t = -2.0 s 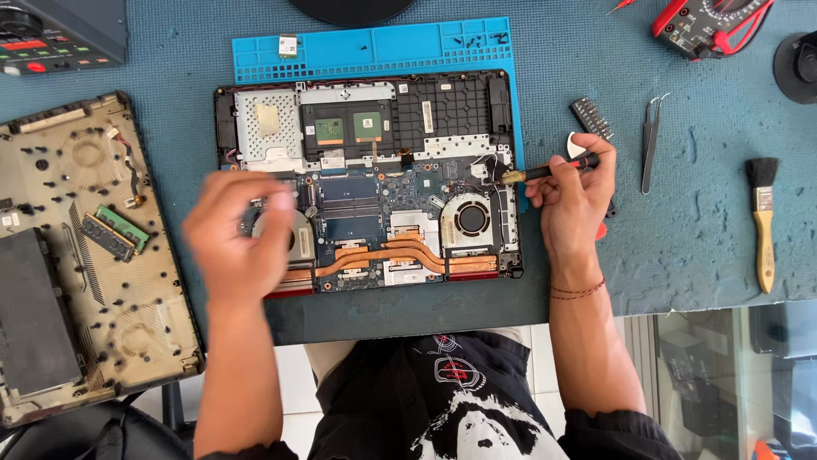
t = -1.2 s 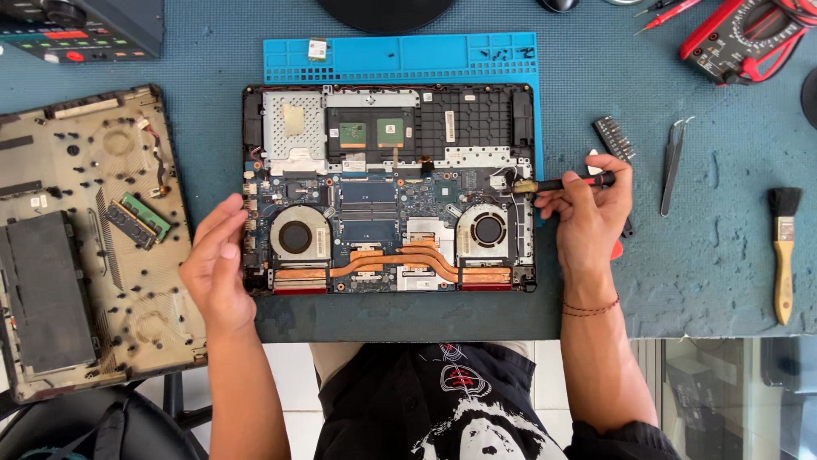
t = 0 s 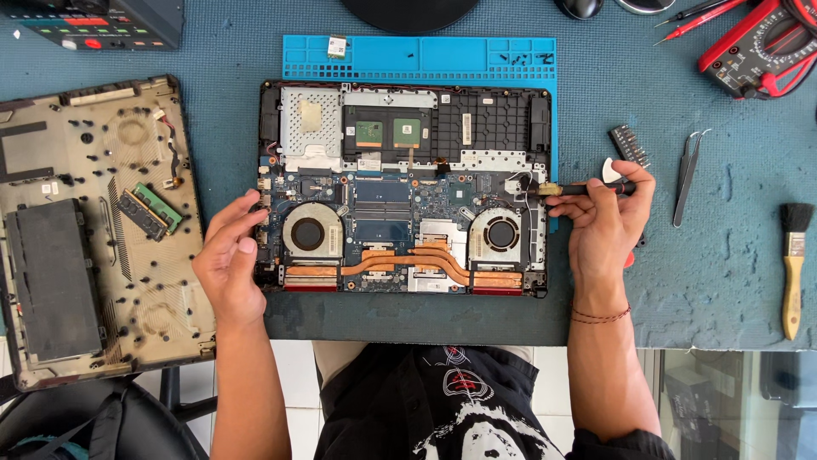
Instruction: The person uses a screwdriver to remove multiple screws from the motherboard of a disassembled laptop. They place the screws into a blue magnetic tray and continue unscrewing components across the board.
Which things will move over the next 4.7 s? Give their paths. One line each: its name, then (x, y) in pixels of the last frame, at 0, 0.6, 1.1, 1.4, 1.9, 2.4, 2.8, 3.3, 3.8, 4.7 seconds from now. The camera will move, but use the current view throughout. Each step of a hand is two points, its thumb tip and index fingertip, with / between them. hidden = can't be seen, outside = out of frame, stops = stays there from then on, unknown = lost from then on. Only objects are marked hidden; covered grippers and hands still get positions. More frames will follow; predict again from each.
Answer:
black screwdriver with yellowish collar: (574, 189) (572, 191) (577, 193) (581, 194) (506, 216) (478, 216) (471, 216) (447, 232) (453, 228) hidden
left hand: (251, 238)/(262, 214) (250, 239)/(262, 214) (249, 238)/(263, 215) (251, 237)/(264, 215) (320, 240)/(323, 238) (453, 240)/(463, 220) (448, 239)/(456, 223) (440, 245)/(450, 213) (414, 225)/(438, 207) (427, 243)/(437, 221)
right hand: (596, 182)/(618, 166) (590, 184)/(620, 168) (599, 183)/(627, 167) (606, 176)/(629, 161) (518, 209)/(550, 165) (481, 222)/(507, 174) (472, 220)/(484, 178) (445, 236)/(437, 209) (453, 234)/(436, 208) (444, 226)/(461, 224)

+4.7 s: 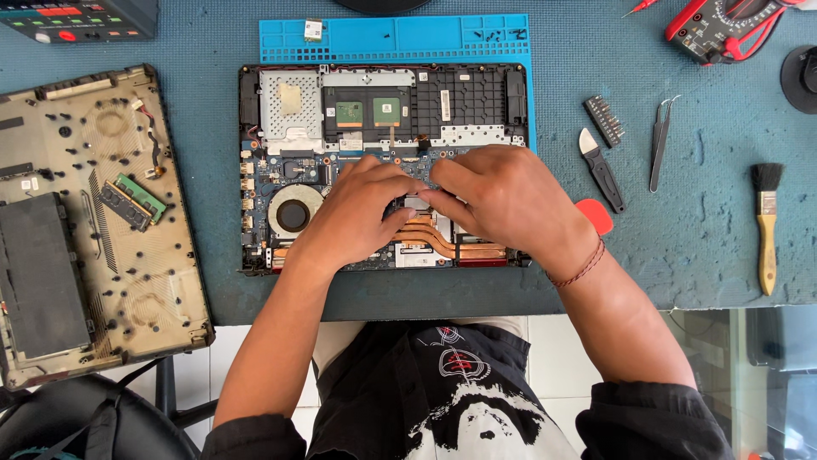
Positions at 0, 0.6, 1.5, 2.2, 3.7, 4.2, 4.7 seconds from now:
left hand: (411, 215)/(419, 192) (411, 214)/(416, 202) (421, 215)/(423, 208) (406, 199)/(415, 196) (422, 210)/(416, 203) stops
right hand: (424, 191)/(441, 188) (435, 204)/(434, 199) (435, 186)/(450, 191) (428, 196)/(428, 184) stops

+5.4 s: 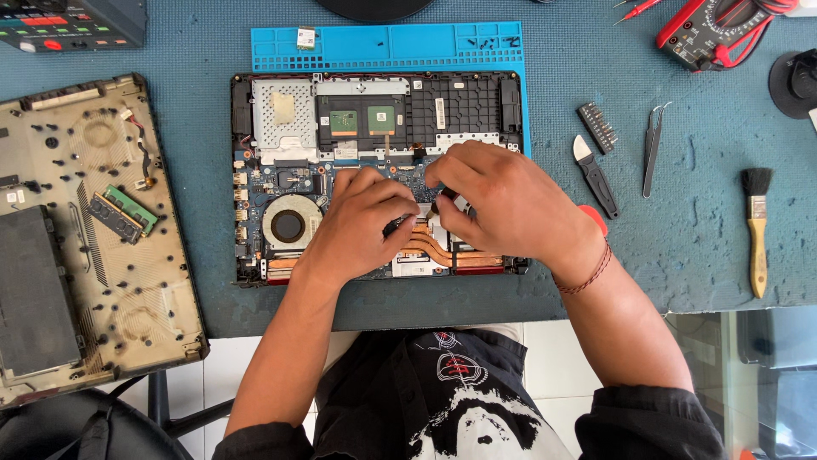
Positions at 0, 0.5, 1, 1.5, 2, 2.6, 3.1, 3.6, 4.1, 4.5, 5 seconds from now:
right hand: (437, 198)/(440, 186) (437, 204)/(438, 191) (424, 208)/(431, 188) (428, 210)/(435, 192) (439, 202)/(436, 189) (440, 202)/(435, 198) (435, 206)/(427, 201) (427, 202)/(425, 189) (427, 203)/(423, 190) (425, 193)/(428, 186) (438, 206)/(439, 189)

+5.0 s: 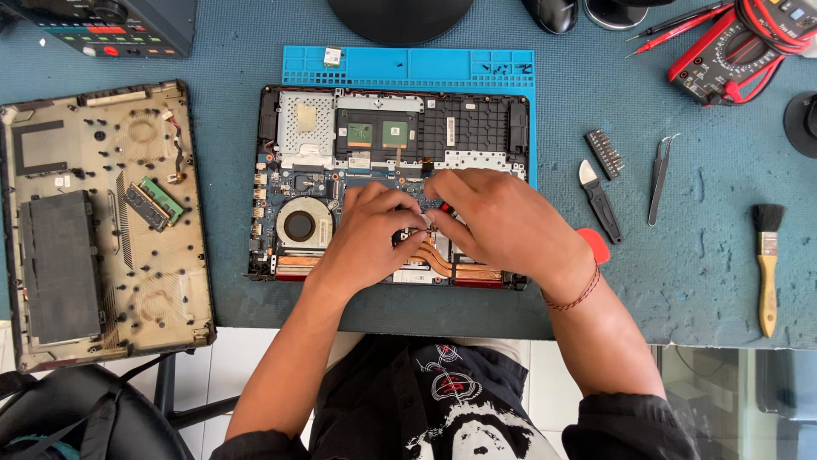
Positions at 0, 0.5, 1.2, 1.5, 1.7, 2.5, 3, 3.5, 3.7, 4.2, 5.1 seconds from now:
black screwdriver with yellowish collar: (444, 210) (473, 182) (480, 168) (480, 162) (480, 163) (504, 146) (509, 142) (513, 143) (518, 140) (501, 170) (413, 209)
tiny black screw: hidden (426, 209) (429, 190) (429, 178) (429, 178) hidden hidden hidden hidden hidden hidden
left hand: (424, 237)/(420, 231) (425, 226)/(427, 208) (425, 194)/(430, 190) (423, 185)/(428, 178) (424, 186)/(428, 179) (430, 77)/(425, 81) (417, 83)/(420, 82) (404, 84)/(416, 89) (394, 79)/(406, 80) (417, 97)/(414, 77) (384, 234)/(404, 221)
right hand: (437, 214)/(439, 199) (484, 152)/(496, 158) (502, 144)/(510, 145) (506, 144)/(516, 145) (504, 145)/(514, 146) (522, 132)/(541, 141) (522, 126)/(539, 136) (531, 127)/(549, 139) (536, 123)/(552, 136) (507, 152)/(528, 151) (401, 204)/(407, 204)

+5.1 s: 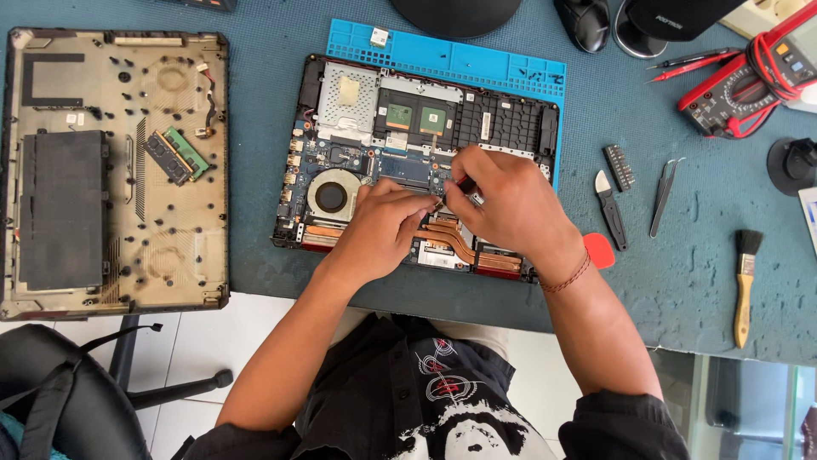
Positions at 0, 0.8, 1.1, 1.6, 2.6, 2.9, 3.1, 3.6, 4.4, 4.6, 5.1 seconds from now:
left hand: (421, 211)/(442, 201) (421, 216)/(433, 211) (417, 214)/(435, 204) (418, 219)/(429, 210) (450, 258)/(427, 224) (452, 259)/(429, 221) (454, 265)/(430, 221) stops
right hand: (451, 181)/(459, 181) (435, 191)/(455, 183) (443, 209)/(450, 206) (437, 209)/(438, 187) (441, 187)/(449, 172) (440, 202)/(446, 179) (443, 185)/(445, 176) (445, 199)/(441, 183) (439, 190)/(445, 176) (441, 198)/(436, 178) (441, 190)/(447, 175)

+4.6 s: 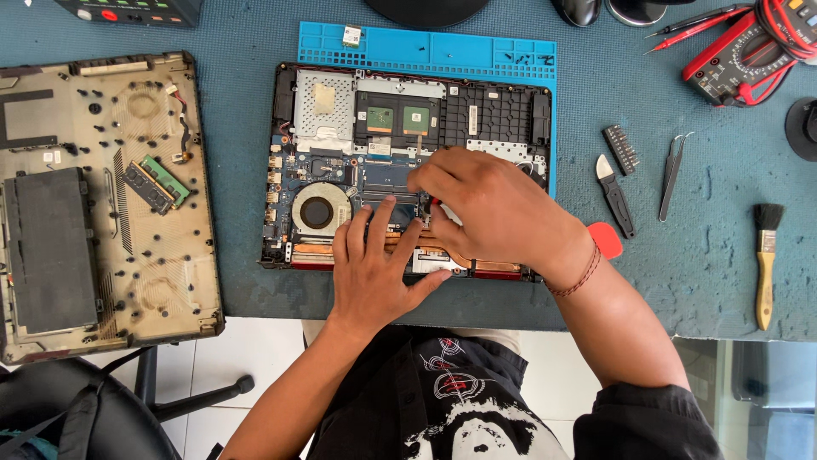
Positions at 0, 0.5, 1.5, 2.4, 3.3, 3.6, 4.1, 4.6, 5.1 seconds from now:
black screwdriver with yellowish collar: (433, 203) (438, 196) (438, 194) (435, 198) (440, 195) (454, 194) (494, 171) (571, 126) (564, 129)
tiny black screw: hidden hidden hidden hidden hidden (420, 220) (449, 190) hidden hidden
left hand: (450, 273)/(419, 226) (451, 274)/(419, 225) (450, 272)/(420, 225) (450, 272)/(419, 225) (452, 272)/(419, 225) (434, 262)/(413, 226) (448, 194)/(447, 190) (458, 58)/(460, 53) (450, 59)/(455, 51)
right hand: (426, 209)/(419, 190) (425, 201)/(431, 184) (426, 198)/(432, 181) (424, 209)/(420, 185) (431, 202)/(435, 186) (459, 177)/(463, 169) (513, 144)/(519, 152) (604, 110)/(606, 119) (597, 112)/(595, 123)

